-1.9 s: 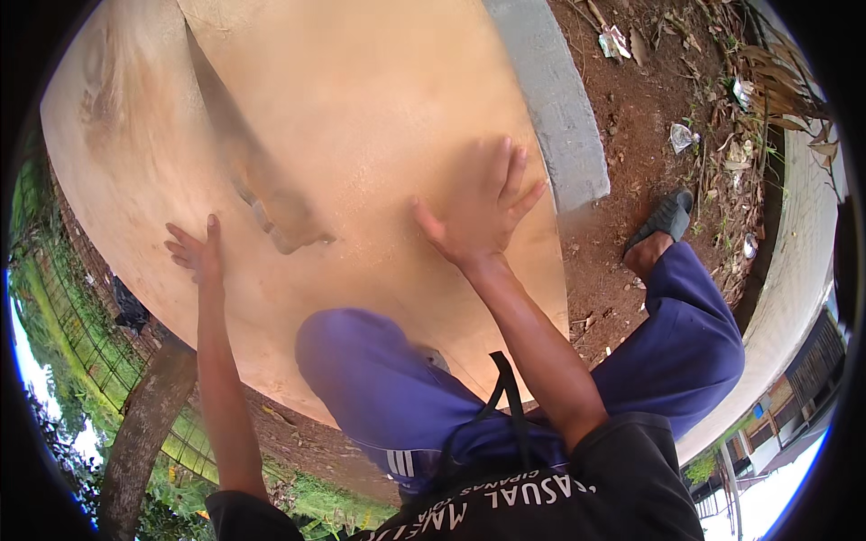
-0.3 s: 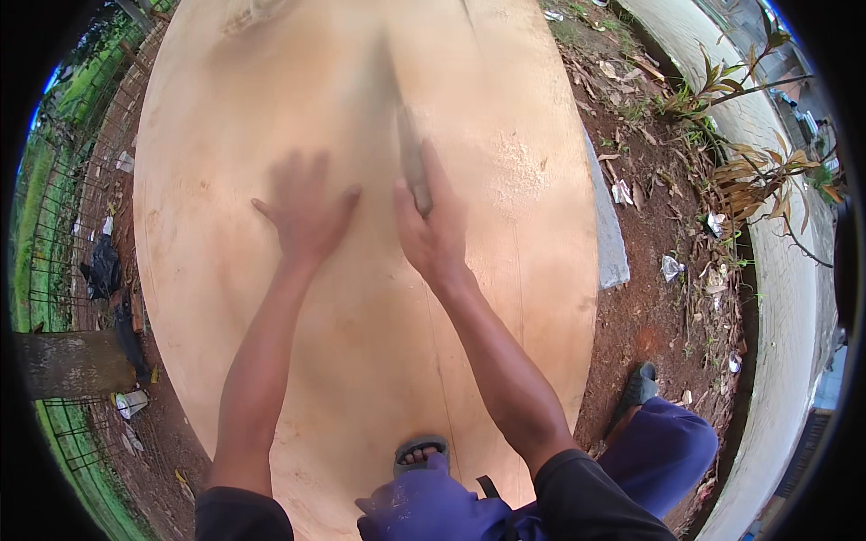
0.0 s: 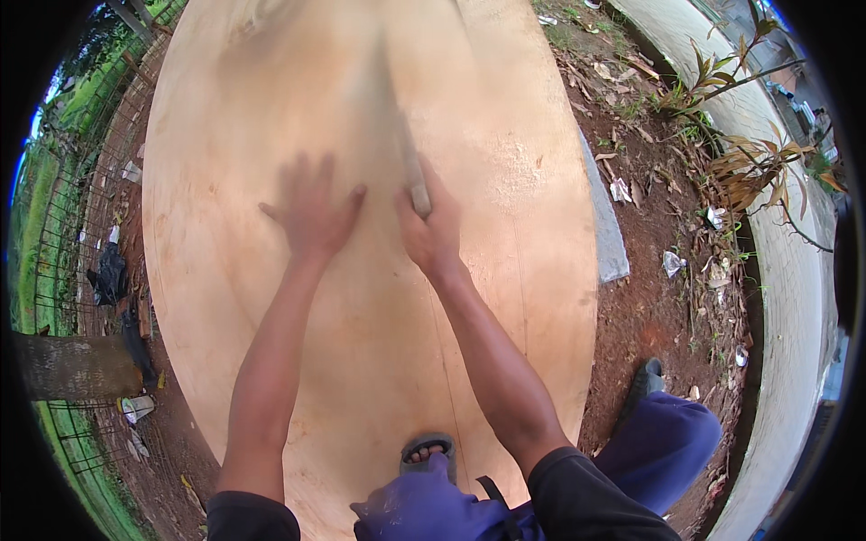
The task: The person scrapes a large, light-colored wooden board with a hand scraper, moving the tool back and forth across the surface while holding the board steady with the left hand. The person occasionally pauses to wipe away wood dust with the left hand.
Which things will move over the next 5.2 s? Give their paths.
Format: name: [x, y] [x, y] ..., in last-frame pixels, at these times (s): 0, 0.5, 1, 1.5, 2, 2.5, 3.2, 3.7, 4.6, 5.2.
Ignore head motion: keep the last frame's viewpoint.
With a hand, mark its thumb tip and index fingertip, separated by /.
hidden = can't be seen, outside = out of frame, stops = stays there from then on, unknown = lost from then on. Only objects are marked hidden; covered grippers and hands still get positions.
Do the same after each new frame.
hand saw with wooden handle: [403, 128] [431, 220] [411, 119] [414, 167] [420, 202] [438, 269] [511, 258] [521, 280] [491, 114] [509, 125]
right hand: [397, 184]/[416, 151] [428, 329]/[456, 284] [401, 181]/[405, 177] [412, 260]/[429, 225] [417, 295]/[432, 256] [426, 346]/[447, 299] [516, 369]/[542, 329] [536, 386]/[562, 346] [520, 189]/[524, 158] [524, 190]/[522, 175]

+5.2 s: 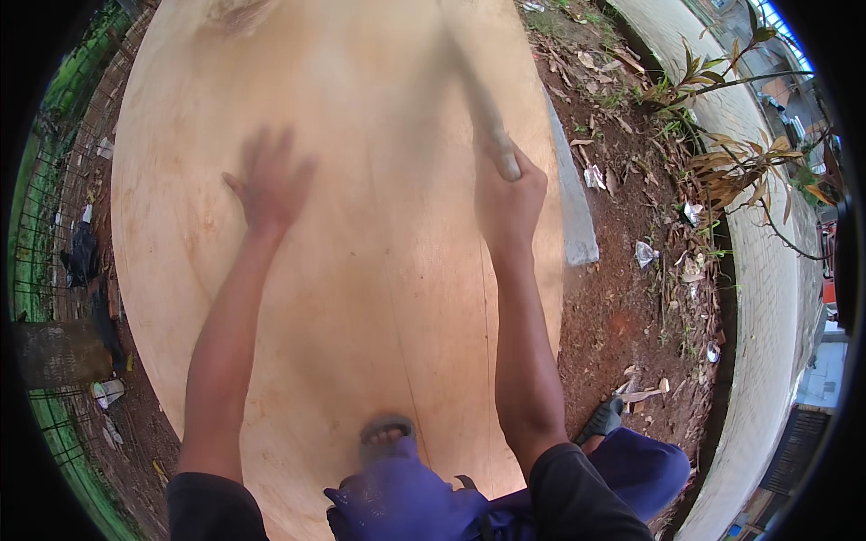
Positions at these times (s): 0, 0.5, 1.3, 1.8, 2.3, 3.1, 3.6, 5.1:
hand saw with wooden handle: [482, 103] [481, 81] [503, 230] [504, 232] [501, 218] [484, 110] [488, 175] [501, 257]
right hand: [489, 165]/[487, 150] [485, 129]/[482, 128] [505, 308]/[516, 265] [508, 305]/[520, 262] [495, 287]/[511, 243] [473, 175]/[479, 160] [487, 244]/[497, 215] [501, 328]/[520, 283]

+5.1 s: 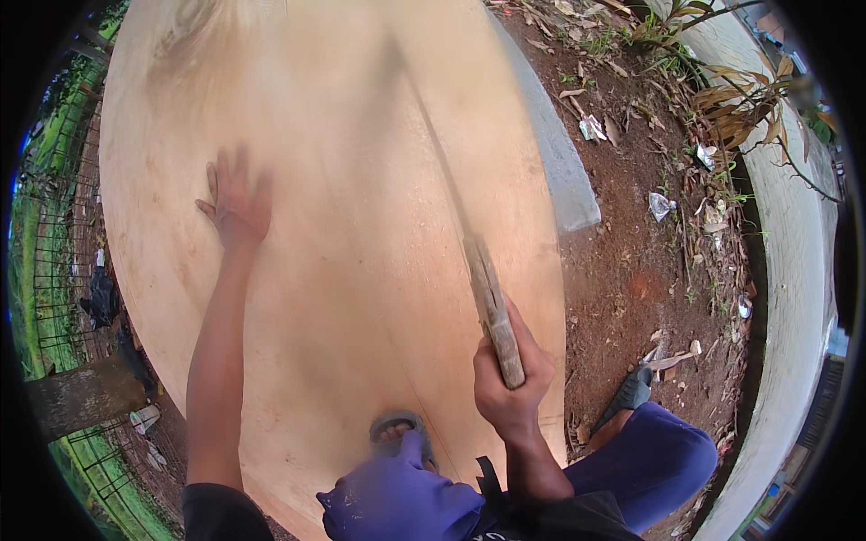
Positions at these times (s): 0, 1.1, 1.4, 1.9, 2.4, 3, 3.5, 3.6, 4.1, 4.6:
hand saw with wooden handle: [470, 233] [467, 233] [428, 67] [433, 46] [423, 65] [419, 53] [418, 55] [432, 87] [437, 78] [434, 68]
right hand: [479, 314]/[496, 260] [476, 321]/[491, 268] [429, 126]/[432, 116] [425, 90]/[433, 85] [425, 125]/[436, 101] [418, 116]/[423, 106] [424, 110]/[428, 98] [433, 152]/[439, 126] [444, 140]/[450, 135] [438, 119]/[441, 108]

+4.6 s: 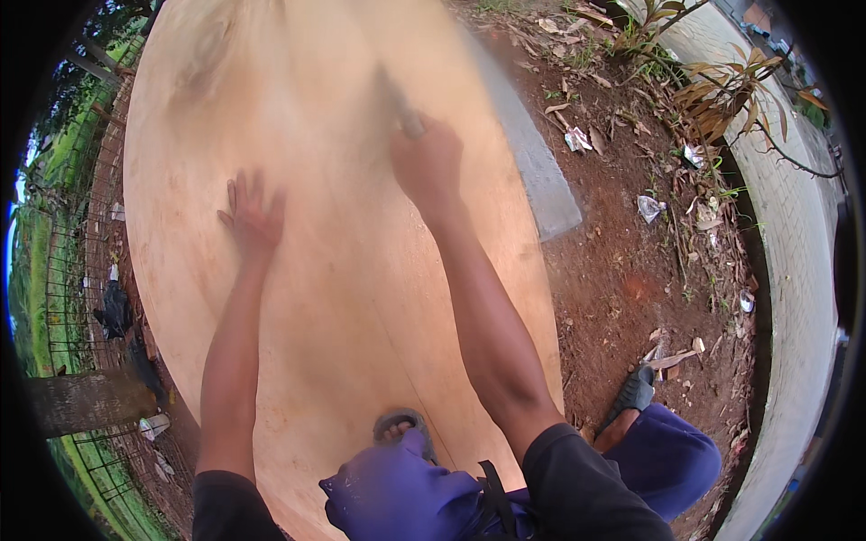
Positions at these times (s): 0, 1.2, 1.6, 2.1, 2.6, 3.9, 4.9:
hand saw with wooden handle: [401, 103] [428, 216] [400, 121] [392, 108] [404, 117] [455, 268] [453, 284]
right hand: [406, 147]/[410, 137] [437, 292]/[450, 248] [409, 175]/[414, 169] [408, 158]/[410, 159] [413, 167]/[414, 148] [468, 340]/[472, 297] [461, 348]/[471, 302]

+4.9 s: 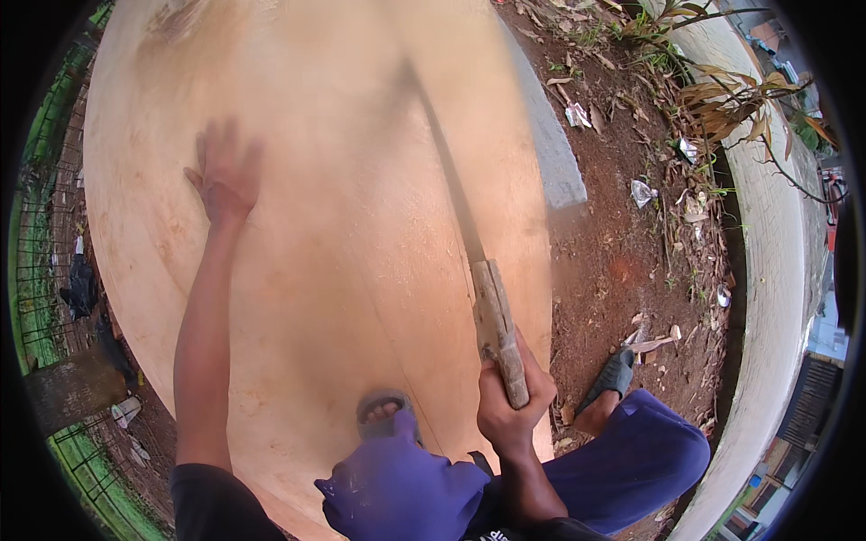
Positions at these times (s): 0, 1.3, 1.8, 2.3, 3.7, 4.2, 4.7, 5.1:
hand saw with wooden handle: [476, 252] [447, 76] [441, 81] [432, 98] [462, 218] [467, 240] [483, 267] [474, 269]
right hand: [481, 324]/[496, 274] [450, 151]/[451, 118] [447, 135]/[443, 127] [436, 155]/[449, 125] [463, 320]/[488, 268] [475, 341]/[496, 290] [486, 363]/[506, 315] [483, 370]/[504, 323]

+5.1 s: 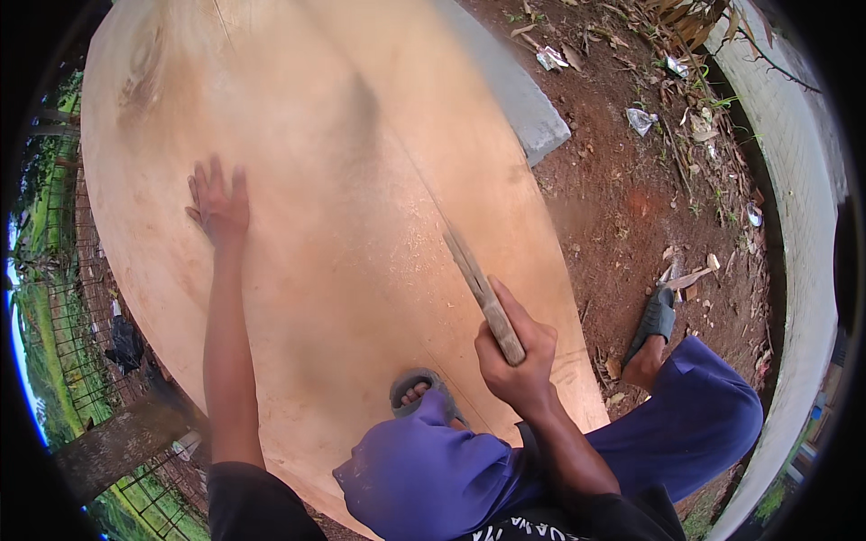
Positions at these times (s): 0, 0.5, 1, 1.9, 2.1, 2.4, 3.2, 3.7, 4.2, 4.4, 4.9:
hand saw with wooden handle: [448, 230] [439, 215] [424, 195] [400, 117] [468, 267] [396, 116] [469, 262] [479, 286] [478, 296] [425, 145] [431, 177]
right hand: [483, 332]/[492, 278] [474, 314]/[482, 258] [459, 292]/[465, 236] [411, 168]/[416, 134] [498, 357]/[507, 306] [415, 172]/[415, 143] [508, 358]/[514, 308] [510, 372]/[518, 321] [514, 376]/[519, 332] [446, 203]/[443, 175] [459, 251]/[463, 208]

